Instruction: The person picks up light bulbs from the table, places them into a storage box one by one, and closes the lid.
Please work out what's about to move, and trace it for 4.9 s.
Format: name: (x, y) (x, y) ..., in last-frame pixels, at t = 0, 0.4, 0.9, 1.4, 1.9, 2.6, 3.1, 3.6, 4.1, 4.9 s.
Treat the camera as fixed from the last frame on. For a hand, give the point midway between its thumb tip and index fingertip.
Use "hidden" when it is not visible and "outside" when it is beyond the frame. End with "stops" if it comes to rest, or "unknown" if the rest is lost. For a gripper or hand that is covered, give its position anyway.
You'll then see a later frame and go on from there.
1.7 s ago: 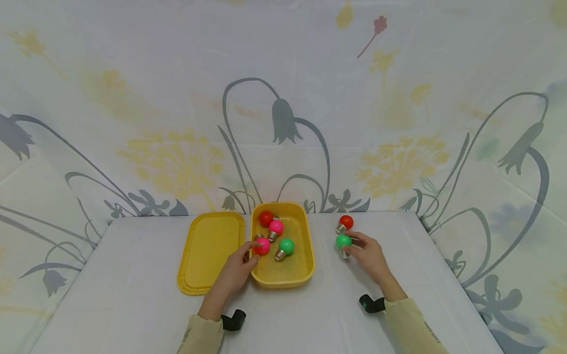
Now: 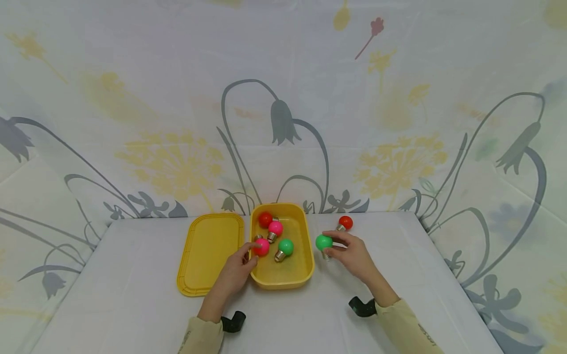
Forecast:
green light bulb: (323, 244) (316, 247) (307, 248) (302, 249) (299, 249) (293, 249) (284, 249) (276, 245) (274, 237) (272, 227)
right hand: (325, 242) (318, 244) (309, 245) (302, 246) (299, 245) (292, 246) (284, 246) (277, 241) (275, 233) (273, 222)

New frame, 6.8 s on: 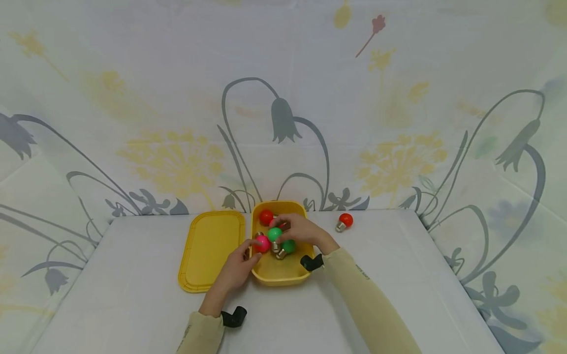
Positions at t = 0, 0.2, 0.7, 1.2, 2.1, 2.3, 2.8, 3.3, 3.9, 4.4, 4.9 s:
green light bulb: (276, 237) (276, 237) (275, 238) (275, 239) (275, 240) (274, 240) (276, 245) (276, 246) (276, 250) stops

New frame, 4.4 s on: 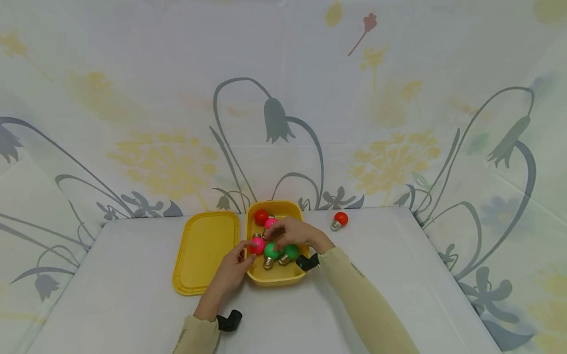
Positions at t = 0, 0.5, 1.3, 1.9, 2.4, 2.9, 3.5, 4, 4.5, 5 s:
right hand: (271, 244) (271, 241) (270, 237) (273, 234) (279, 230) (289, 226) (302, 224) (314, 222) (324, 218) (335, 216)

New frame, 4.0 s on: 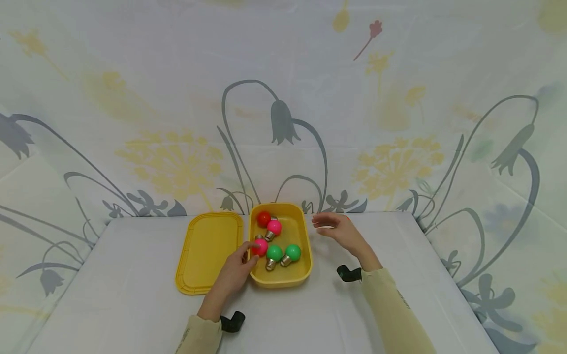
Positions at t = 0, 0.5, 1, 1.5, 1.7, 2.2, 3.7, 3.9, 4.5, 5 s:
right hand: (317, 224) (327, 221) (338, 219) (345, 220) (347, 220) (346, 220) (344, 225) stops

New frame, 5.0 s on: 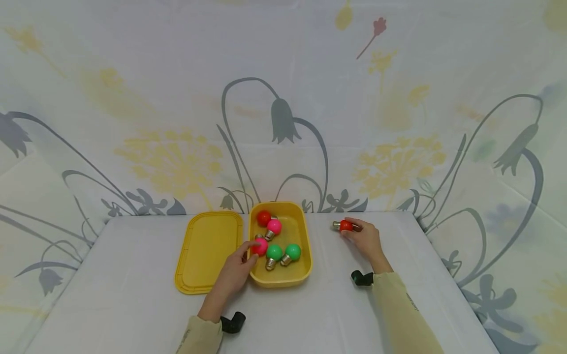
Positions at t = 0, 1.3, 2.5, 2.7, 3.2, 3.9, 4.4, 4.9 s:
red light bulb: (344, 226) (345, 226) (335, 226) (333, 226) (327, 227) (321, 229) (312, 232) (306, 231)
right hand: (346, 226) (347, 225) (337, 225) (335, 225) (330, 227) (323, 228) (314, 232) (308, 231)

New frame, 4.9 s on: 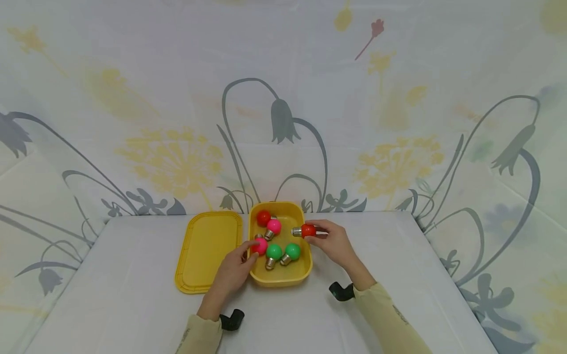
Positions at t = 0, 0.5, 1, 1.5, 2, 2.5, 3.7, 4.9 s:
red light bulb: (306, 231) (298, 225) (291, 220) (286, 220) (283, 221) (284, 227) (280, 236) (280, 238)
right hand: (308, 230) (300, 225) (293, 220) (287, 218) (286, 220) (286, 226) (281, 235) (281, 237)

